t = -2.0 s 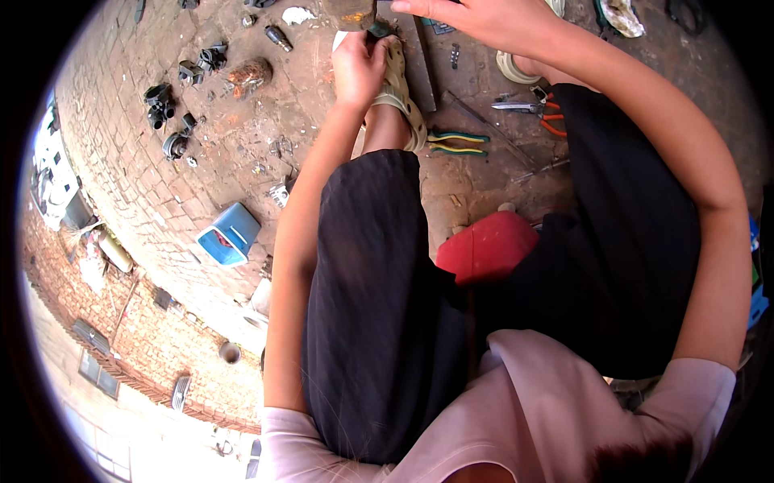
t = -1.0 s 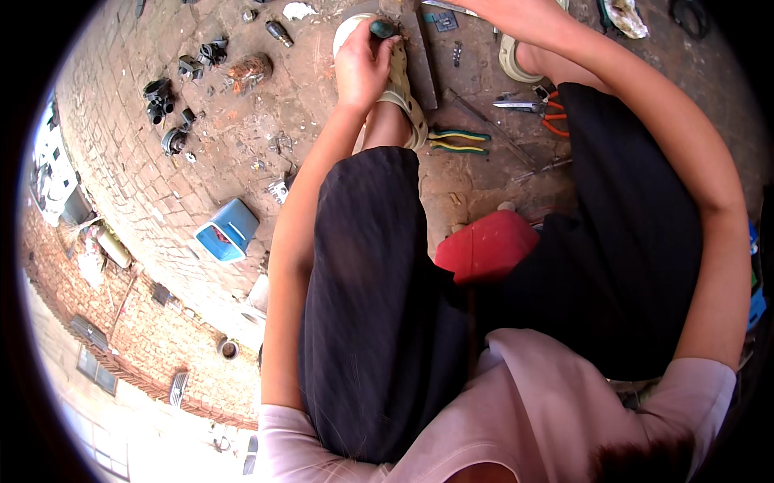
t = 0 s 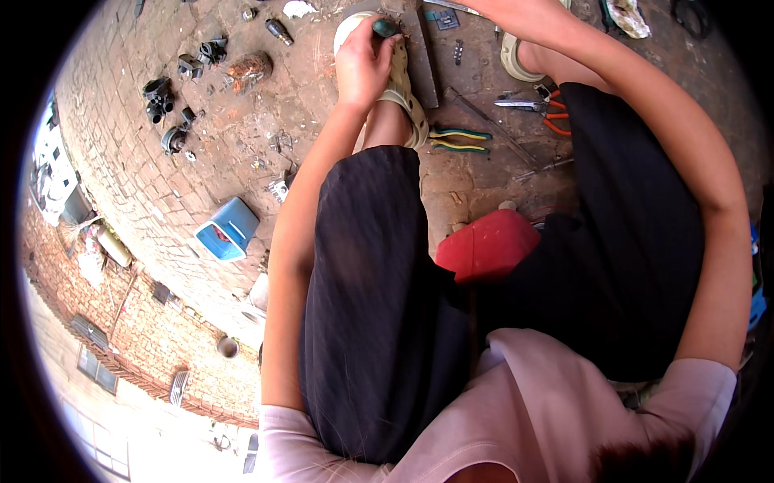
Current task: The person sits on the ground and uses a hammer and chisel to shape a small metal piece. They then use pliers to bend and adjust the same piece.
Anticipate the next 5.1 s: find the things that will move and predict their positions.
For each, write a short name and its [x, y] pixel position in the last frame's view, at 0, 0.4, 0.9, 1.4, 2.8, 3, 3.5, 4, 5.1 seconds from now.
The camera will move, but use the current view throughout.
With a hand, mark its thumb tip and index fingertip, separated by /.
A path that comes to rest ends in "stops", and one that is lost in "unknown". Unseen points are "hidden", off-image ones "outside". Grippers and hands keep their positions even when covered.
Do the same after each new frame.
hammer with wooden handle: hidden hidden hidden [387, 10] hidden hidden hidden hidden [404, 17]
right hand: outside/[477, 5] outside/[473, 3] outside/[471, 5] [432, 13]/[475, 0] outside outside outside outside [441, 19]/[473, 15]

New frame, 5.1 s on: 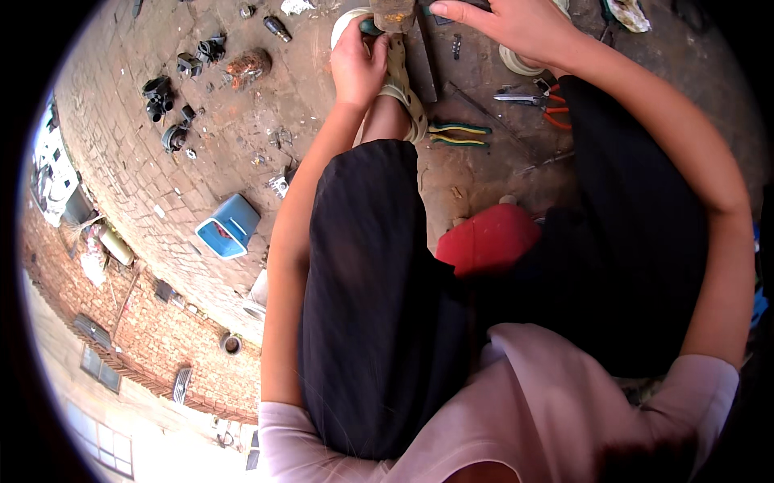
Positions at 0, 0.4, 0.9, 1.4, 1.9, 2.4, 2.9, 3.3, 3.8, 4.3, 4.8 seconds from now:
hammer with wooden handle: [399, 13] [417, 9] [414, 7] [390, 13] [399, 12] [407, 10] [402, 11] [406, 8] [473, 6] [560, 20] [560, 20]
green-handled screwdriver used as chisel: [370, 27] [382, 31] [385, 32] [391, 34] [380, 32] [384, 31] [384, 31] [372, 31] [330, 59] [338, 57] [335, 64]
left hand: [387, 36]/[374, 21] [394, 39]/[382, 22] [396, 39]/[385, 22] [396, 42]/[388, 30] [393, 38]/[380, 23] [394, 39]/[382, 23] [398, 39]/[386, 23] [385, 36]/[370, 21] [351, 53]/[334, 49] [361, 54]/[344, 50] [360, 59]/[344, 56]
right hand: [435, 15]/[469, 10] [455, 4]/[489, 11] outside/[486, 8] [441, 13]/[479, 5] outside [444, 2]/[483, 8] [444, 0]/[483, 8] [448, 3]/[485, 3] [502, 18]/[522, 6] [433, 32]/[433, 19] [414, 33]/[410, 24]

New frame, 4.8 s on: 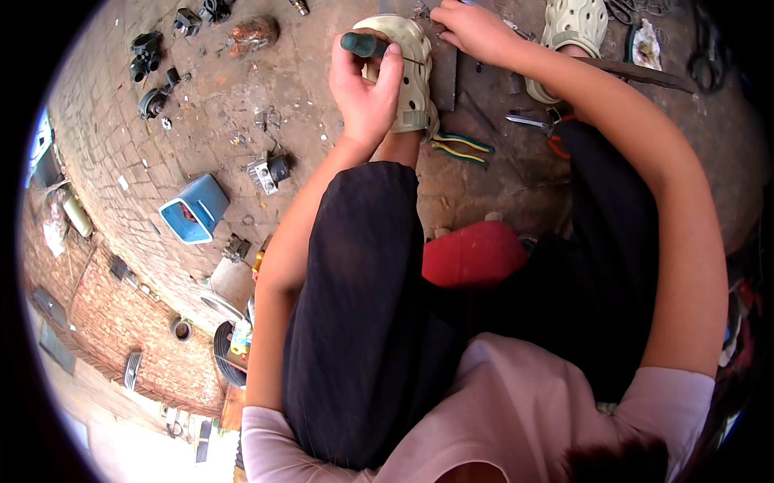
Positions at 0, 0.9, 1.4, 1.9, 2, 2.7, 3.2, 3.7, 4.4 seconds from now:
green-handled screwdriver used as chisel: [368, 46] [400, 32] [394, 38] [408, 46] [408, 42] [389, 52] [392, 57] [384, 42] [376, 39]
small metal piece: [423, 14] [452, 36] [476, 48] [496, 43] [498, 44] [485, 61] [479, 61] [463, 46] hidden
left hand: [397, 48]/[381, 40] [440, 39]/[439, 34] [455, 60]/[457, 40] [473, 65]/[472, 41] [473, 65]/[471, 42] [464, 82]/[460, 59] [455, 80]/[453, 64] [444, 52]/[445, 40] [411, 40]/[412, 37]
right hand: [445, 34]/[443, 24] [459, 43]/[454, 37] [493, 62]/[484, 46] [523, 58]/[525, 43] [526, 61]/[526, 47] [517, 83]/[517, 73] [499, 73]/[500, 59] [486, 49]/[462, 46] [461, 7]/[463, 4]

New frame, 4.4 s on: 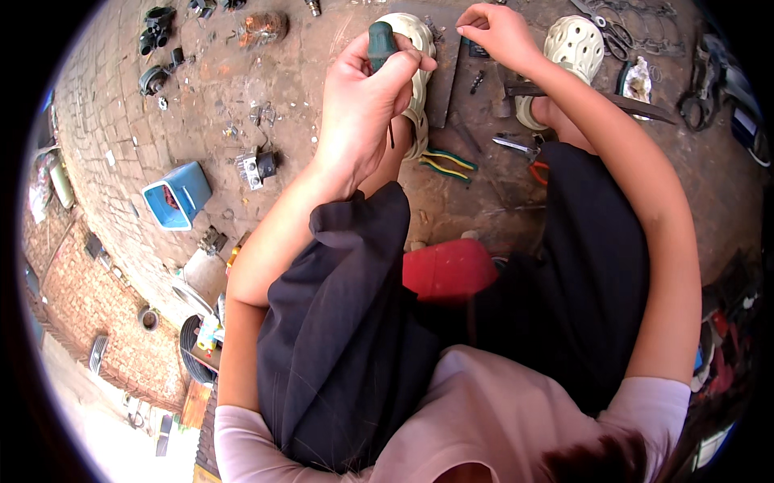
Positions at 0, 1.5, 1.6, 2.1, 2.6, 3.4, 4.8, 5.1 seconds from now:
hammer with wooden handle: [612, 101] [612, 101] [612, 101] [612, 101] [612, 101] [614, 106] [516, 58] [521, 60]
green-handled screwdriver used as chisel: [382, 51] [410, 60] [412, 61] [385, 63] [384, 54] [415, 39] [420, 45] [419, 52]
small metal piece: hidden [453, 70] [453, 71] [436, 41] [432, 47] hidden hidden hidden
left hand: [414, 55]/[415, 53] [443, 70]/[448, 73] [440, 67]/[445, 70] [387, 34]/[401, 36] [384, 23]/[389, 27] [417, 49]/[420, 20] [425, 52]/[430, 33] [424, 59]/[435, 41]
right hand: [463, 29]/[465, 27] [473, 74]/[474, 63] [472, 71]/[474, 61] [445, 52]/[449, 48] [435, 54]/[440, 48] [507, 82]/[521, 73] [512, 62]/[517, 55] [505, 65]/[524, 65]

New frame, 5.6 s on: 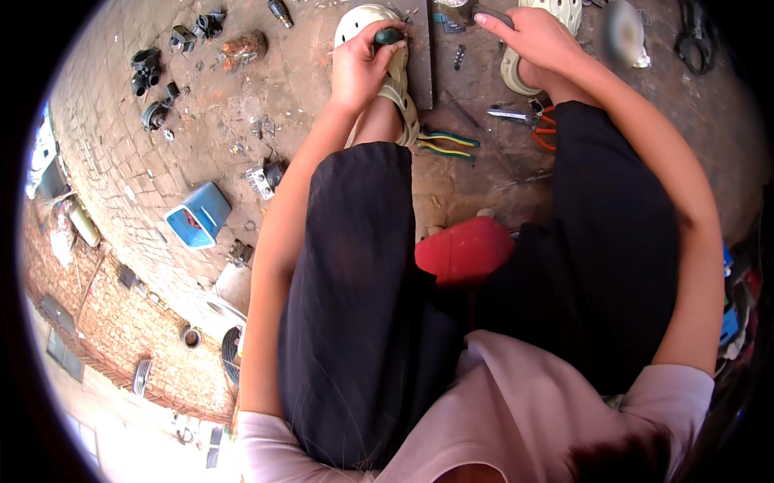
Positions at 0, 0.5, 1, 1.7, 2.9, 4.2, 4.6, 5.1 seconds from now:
hammer with wooden handle: [496, 18] [439, 37] [530, 50] [571, 62] [550, 35] [550, 35] [565, 32] [566, 32]
green-handled screwdriver used as chisel: [388, 36] [383, 36] [377, 36] [379, 37] [371, 41] [377, 37] stops
left hand: [401, 45]/[397, 29] [392, 46]/[387, 27] [393, 42]/[389, 24] [393, 41]/[386, 24] [389, 42]/[377, 27] [395, 39]/[383, 23] [401, 44]/[392, 28] [397, 45]/[384, 31]
right hand: [478, 23]/[516, 34] [404, 49]/[460, 42] outside/[508, 23] [476, 54]/[496, 42] [413, 34]/[416, 25] [419, 31]/[418, 23] [478, 51]/[494, 41] [492, 66]/[502, 53]

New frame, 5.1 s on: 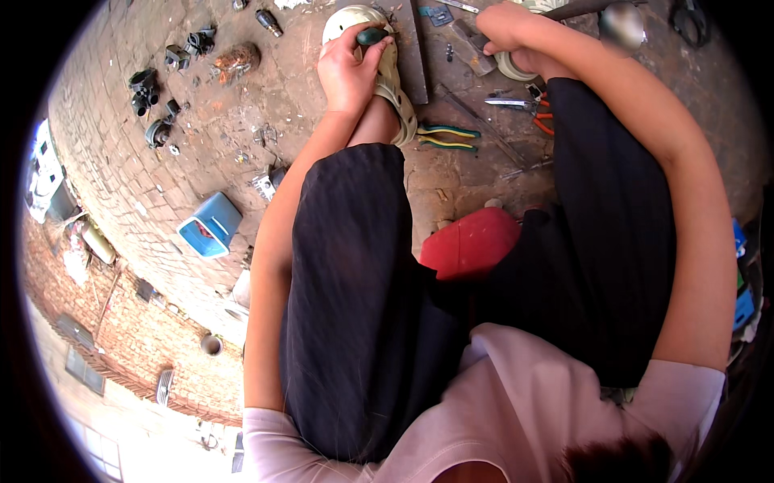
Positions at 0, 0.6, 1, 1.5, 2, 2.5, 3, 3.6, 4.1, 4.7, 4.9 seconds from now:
hammer with wooden handle: [559, 13] [558, 14] [563, 34] [491, 33] [488, 6] [531, 20] stops
right hand: [489, 54]/[498, 40] [488, 55]/[497, 41] [489, 48]/[502, 34] [491, 38]/[498, 22] [477, 24]/[485, 4] [407, 27]/[409, 20] [403, 30]/[403, 21] [400, 31]/[399, 23] [399, 34]/[399, 28] stops

